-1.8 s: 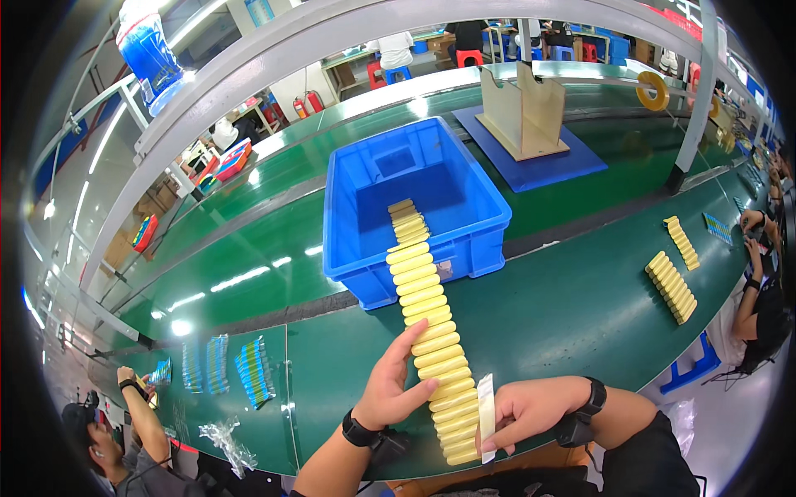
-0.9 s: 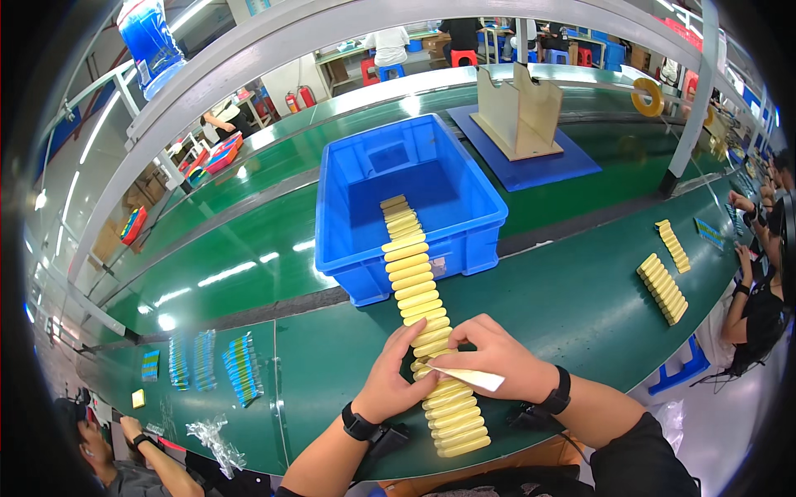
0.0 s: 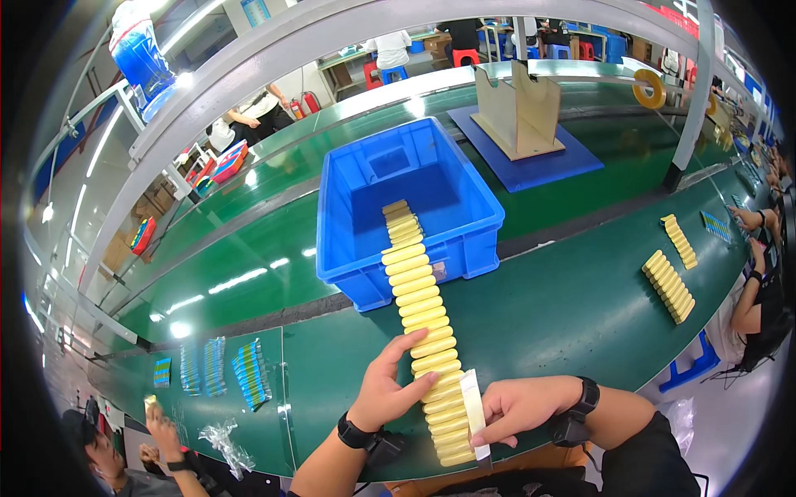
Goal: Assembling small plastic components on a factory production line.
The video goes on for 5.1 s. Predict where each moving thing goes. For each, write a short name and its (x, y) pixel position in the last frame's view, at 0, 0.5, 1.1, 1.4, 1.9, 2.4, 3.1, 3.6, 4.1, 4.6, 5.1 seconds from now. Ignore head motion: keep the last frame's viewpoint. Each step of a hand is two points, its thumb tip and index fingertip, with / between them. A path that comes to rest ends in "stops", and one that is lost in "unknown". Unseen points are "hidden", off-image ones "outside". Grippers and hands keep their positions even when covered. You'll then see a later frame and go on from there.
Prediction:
white-handled cutting blade: (475, 416) (497, 342) (500, 331) (482, 389) (493, 389) (478, 359) (478, 420) (495, 401) (481, 363) (483, 381) (490, 423)
strip of yellow plastic pieces: (427, 326) (421, 316) (418, 292) (427, 321) (421, 324) (411, 300) (423, 326) (421, 321) (412, 300) (430, 323) (423, 329)
left hand: (435, 378)/(426, 331) (440, 378)/(430, 335) (443, 408)/(440, 346) (429, 398)/(426, 332) (436, 376)/(425, 335) (435, 378)/(420, 328) (432, 385)/(426, 332) (437, 377)/(425, 330) (438, 377)/(418, 319) (434, 404)/(431, 340) (437, 381)/(429, 344)
right hand: (472, 442)/(475, 451) (472, 363)/(460, 357) (482, 346)/(471, 351) (474, 412)/(472, 421) (490, 419)/(484, 426) (469, 359)/(460, 353) (475, 447)/(478, 457) (493, 428)/(492, 438) (469, 362)/(451, 356) (473, 402)/(465, 413) (488, 447)/(494, 453)

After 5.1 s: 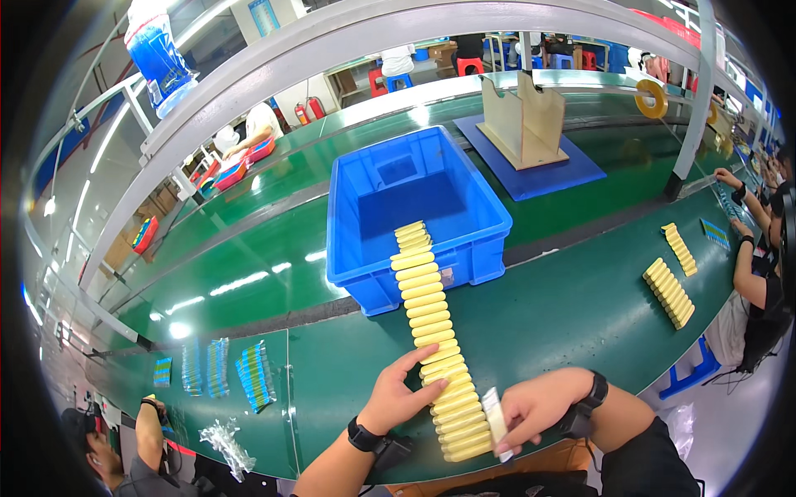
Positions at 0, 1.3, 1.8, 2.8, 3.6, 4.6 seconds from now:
white-handled cutting blade: (496, 425) (483, 421) (502, 361) (486, 424) (492, 357) (484, 423)
strip of yellow plastic pieces: (432, 333) (433, 334) (433, 332) (433, 334) (422, 305) (434, 337)
left hand: (444, 383)/(437, 347) (446, 382)/(438, 335) (451, 383)/(436, 334) (444, 383)/(431, 331) (446, 381)/(431, 329) (445, 379)/(435, 339)
right hand: (495, 447)/(500, 454) (481, 447)/(479, 456) (477, 369)/(464, 357) (486, 447)/(489, 456) (479, 360)/(470, 354) (484, 449)/(487, 458)

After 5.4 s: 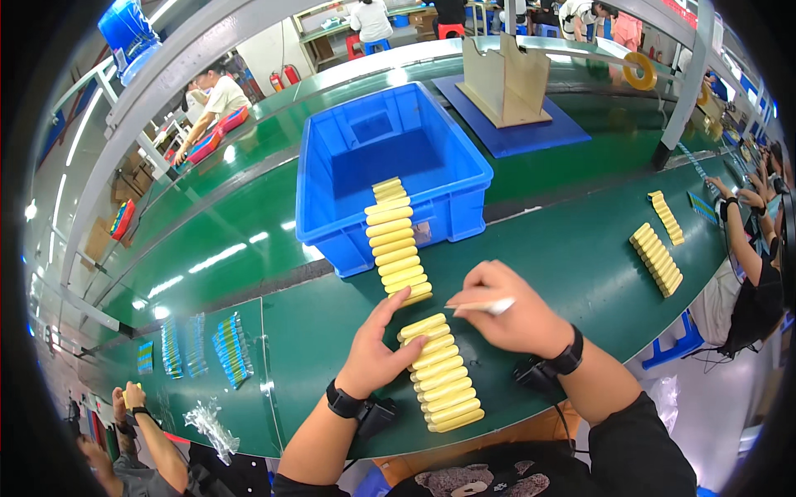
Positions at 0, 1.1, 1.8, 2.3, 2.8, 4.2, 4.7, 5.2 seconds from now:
white-handled cutting blade: (483, 306) (475, 356) (489, 363) (472, 326) (483, 335) (469, 329) (476, 334) (466, 382)
strip of yellow plastic pieces: (394, 246) (417, 304) (417, 301) (403, 274) (418, 285) (399, 263) (425, 287) (417, 312)
left hand: (424, 339)/(409, 288) (417, 391)/(418, 315) (428, 342)/(419, 299) (429, 344)/(416, 294) (427, 394)/(426, 317) (425, 345)/(410, 296) (419, 413)/(430, 332) (417, 348)/(406, 301)
right hand: (465, 311)/(459, 306) (467, 380)/(456, 390) (488, 393)/(479, 404) (459, 327)/(447, 319) (471, 358)/(457, 365) (461, 327)/(444, 320) (467, 359)/(456, 371) (466, 408)/(472, 422)

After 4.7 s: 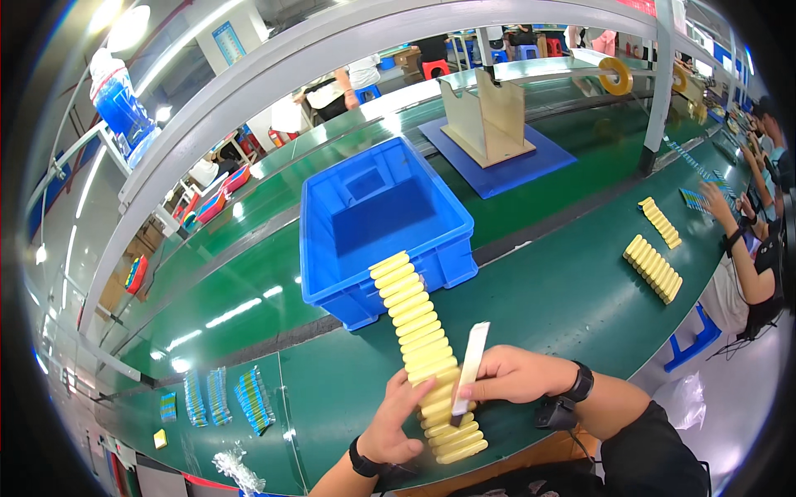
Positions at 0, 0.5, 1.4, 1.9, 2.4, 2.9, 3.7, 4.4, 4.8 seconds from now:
white-handled cutting blade: (470, 370) (467, 413) (478, 348) (476, 399) (496, 418) (462, 380) (476, 399) (474, 423) (487, 337)
strip of yellow plastic pieces: (420, 333) (420, 354) (397, 307) (421, 354) (422, 358) (408, 328) (437, 387) (436, 387) (433, 381)
left hand: (422, 443)/(430, 372) (423, 386)/(410, 345) (426, 384)/(409, 340) (409, 404)/(406, 342) (427, 383)/(414, 345) (429, 383)/(414, 338) (416, 396)/(407, 335) (432, 382)/(416, 329) (432, 383)/(414, 326)
right hand: (462, 393)/(455, 404) (468, 436)/(477, 449) (465, 355)/(452, 349) (471, 422)/(468, 431) (504, 443)/(507, 450) (453, 379)/(434, 375) (471, 424)/(464, 432) (474, 446)/(476, 454) (468, 366)/(453, 369)

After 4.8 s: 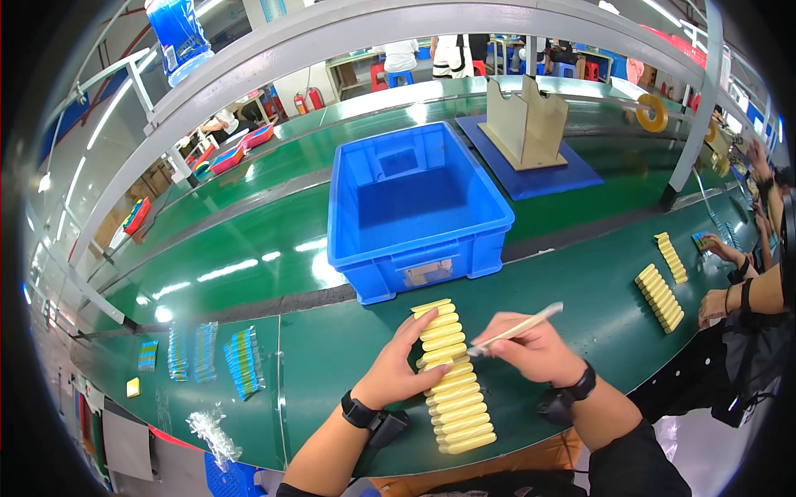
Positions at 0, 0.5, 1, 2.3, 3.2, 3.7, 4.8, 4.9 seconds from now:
white-handled cutting blade: (516, 329) (518, 325) (496, 382) (484, 362) (588, 382) (608, 372) (636, 383) (653, 387)
strip of yellow plastic pieces: (448, 368) (457, 393) (454, 375) (452, 399) (441, 394) (495, 356) (576, 291) (576, 291)
left hand: (446, 370)/(437, 309) (444, 366)/(429, 305) (450, 408)/(446, 334) (421, 369)/(430, 338) (436, 462)/(434, 408) (483, 412)/(489, 364) (406, 285)/(401, 265) (405, 285)/(402, 266)
right hand: (492, 356)/(478, 357) (494, 335)/(484, 323) (489, 408)/(471, 415) (478, 372)/(469, 381) (575, 390)/(563, 394) (595, 376)/(582, 373) (617, 385)/(610, 388) (633, 392)/(625, 394)

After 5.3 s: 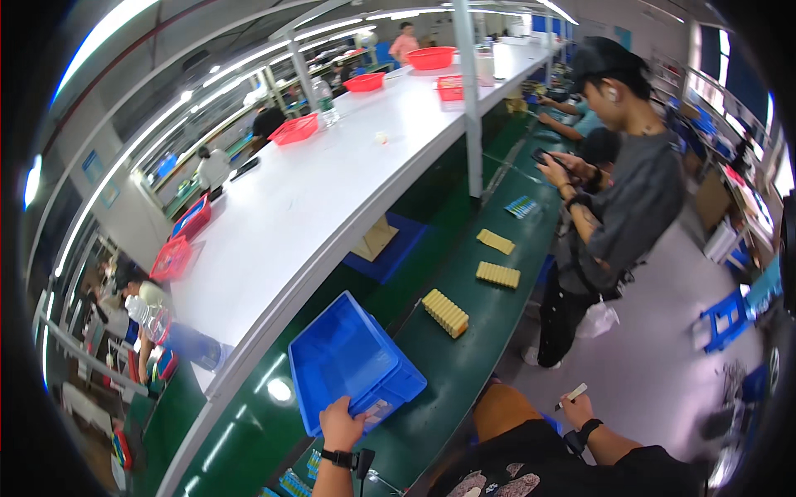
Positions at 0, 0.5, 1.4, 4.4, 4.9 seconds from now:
white-handled cutting blade: (573, 395) (588, 420) (677, 443) (719, 198) (708, 184)
blue plastic bin: (351, 365) (392, 438) (698, 367) (690, 168) (681, 156)
left hand: (366, 416)/(350, 400) (369, 476)/(354, 456) (682, 402)/(687, 387) (690, 169)/(685, 168) (683, 159)/(678, 159)
right hand: (565, 399)/(564, 401) (579, 422)/(577, 426) (677, 438)/(671, 440) (719, 198)/(718, 199) (709, 184)/(709, 186)

